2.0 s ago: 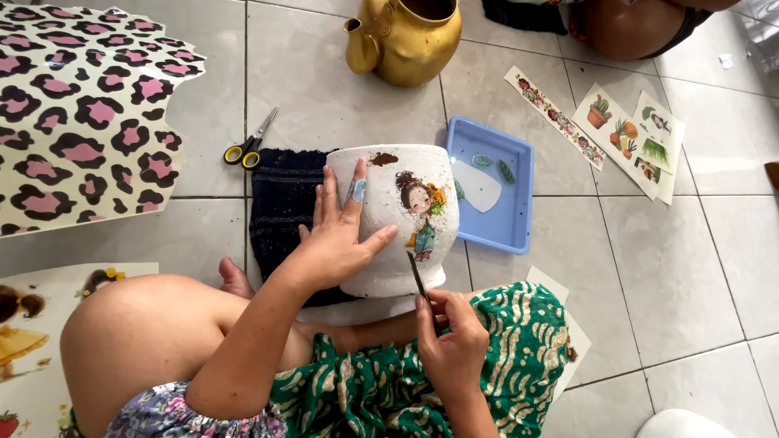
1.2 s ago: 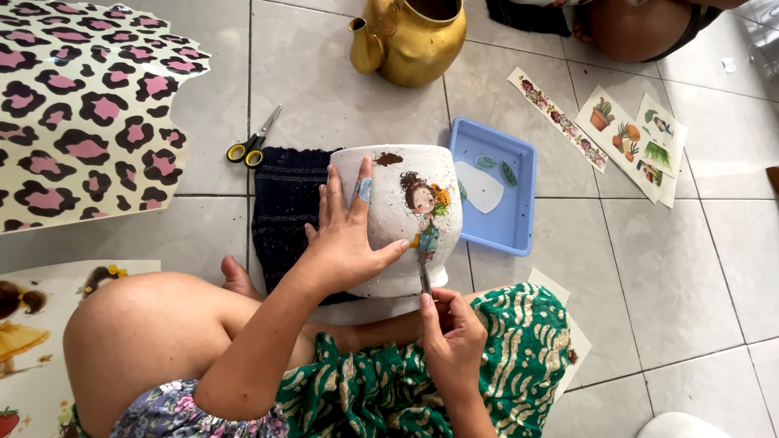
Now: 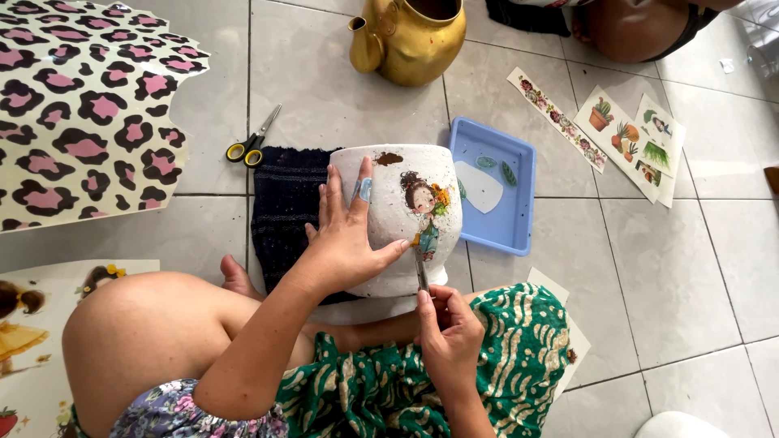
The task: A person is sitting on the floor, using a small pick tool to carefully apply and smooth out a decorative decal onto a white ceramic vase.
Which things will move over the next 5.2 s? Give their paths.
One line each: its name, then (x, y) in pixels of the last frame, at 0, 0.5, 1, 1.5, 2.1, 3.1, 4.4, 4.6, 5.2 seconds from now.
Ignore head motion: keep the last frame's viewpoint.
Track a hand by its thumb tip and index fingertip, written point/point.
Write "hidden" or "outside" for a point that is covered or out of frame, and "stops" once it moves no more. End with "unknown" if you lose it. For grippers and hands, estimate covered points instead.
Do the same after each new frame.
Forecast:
left hand: (407, 248)/(365, 160) (399, 245)/(412, 224) (402, 261)/(404, 255) (406, 255)/(401, 252) (407, 260)/(405, 251) (407, 265)/(408, 246) (397, 246)/(397, 222) (400, 247)/(400, 209) (398, 241)/(389, 197)

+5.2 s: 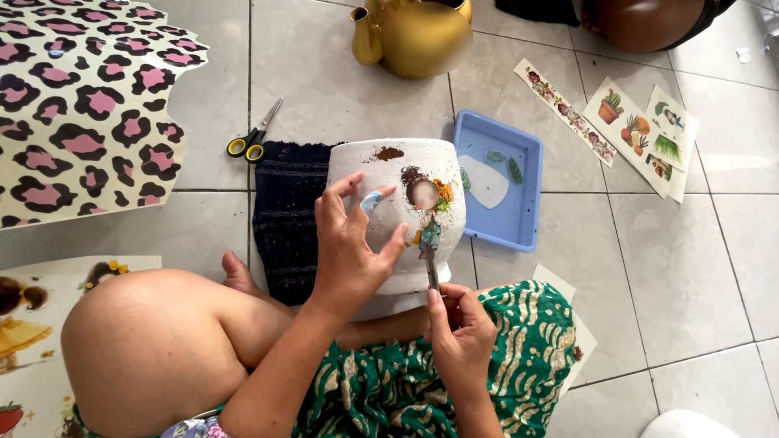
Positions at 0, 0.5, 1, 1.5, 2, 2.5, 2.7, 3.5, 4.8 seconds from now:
slim metal craft knife: (433, 280) (432, 279) (432, 280) (431, 278) (423, 275) (424, 269) (425, 266) (435, 275) (440, 278)

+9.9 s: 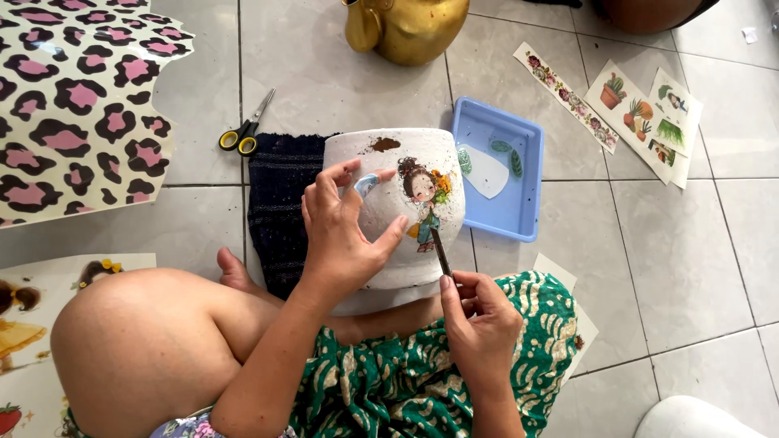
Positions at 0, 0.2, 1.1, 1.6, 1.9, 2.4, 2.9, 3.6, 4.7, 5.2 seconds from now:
slim metal craft knife: (444, 264) (444, 265) (446, 265) (459, 264) (461, 265) (476, 260) (499, 260) (550, 180) (529, 182) (490, 206)
white ceramic vase with girl decal: (394, 207) (394, 207) (394, 207) (393, 206) (391, 203) (381, 194) stops
left hand: (405, 223)/(389, 173) (407, 229)/(389, 174) (405, 223)/(389, 175) (352, 198)/(329, 170) (380, 216)/(351, 189) (374, 220)/(370, 204) (320, 201)/(315, 194) (311, 152)/(293, 132) outside unknown
right hand: (444, 284)/(448, 277) (445, 283)/(447, 278) (448, 283)/(451, 278) (458, 281)/(461, 275) (460, 283)/(463, 276) (475, 277)/(476, 272) (497, 275)/(495, 269) (555, 169)/(550, 173) (530, 182)/(520, 185) (490, 211)/(486, 215)

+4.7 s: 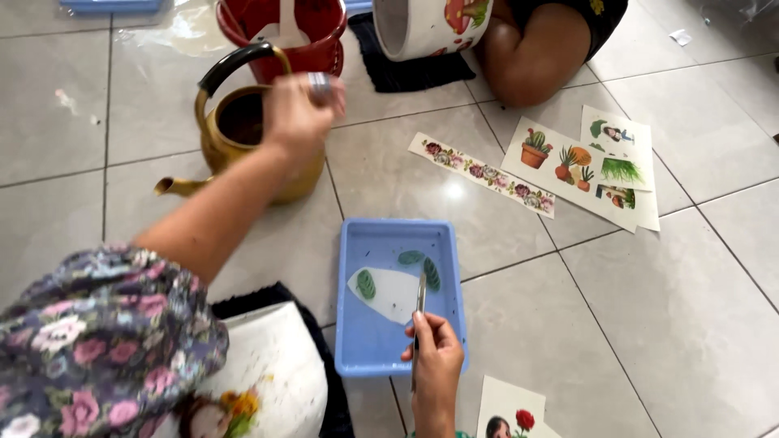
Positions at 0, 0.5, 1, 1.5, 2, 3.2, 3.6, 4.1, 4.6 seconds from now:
slim metal craft knife: (419, 314) (410, 325) (421, 306) (404, 328) (372, 378) (365, 371) stops
white ceramic vase with girl decal: (243, 387) (243, 387) (243, 387) (246, 412) (258, 380) (233, 403) (223, 414) outside outside
right hand: (419, 316)/(411, 319) (409, 333)/(407, 335) (424, 310)/(418, 309) (408, 322)/(405, 316) (373, 369)/(370, 361) (368, 363)/(364, 359) stops

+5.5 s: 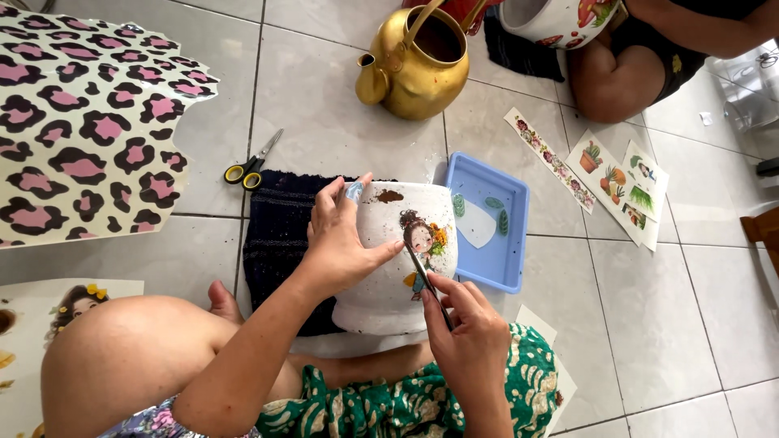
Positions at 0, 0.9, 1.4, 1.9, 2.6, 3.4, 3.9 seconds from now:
slim metal craft knife: (427, 282) (433, 280) (436, 288) (448, 288) (416, 308) (443, 310) (489, 291)
left hand: (399, 248)/(366, 175) (399, 249)/(365, 173) (397, 248)/(366, 173) (399, 249)/(366, 173) (398, 248)/(366, 173) (385, 230)/(366, 178) (370, 184)/(361, 185)
right hand: (428, 296)/(429, 277) (440, 291)/(440, 279) (443, 301)/(439, 286) (452, 296)/(450, 288) (412, 327)/(415, 316) (436, 331)/(442, 317) (483, 306)/(490, 294)

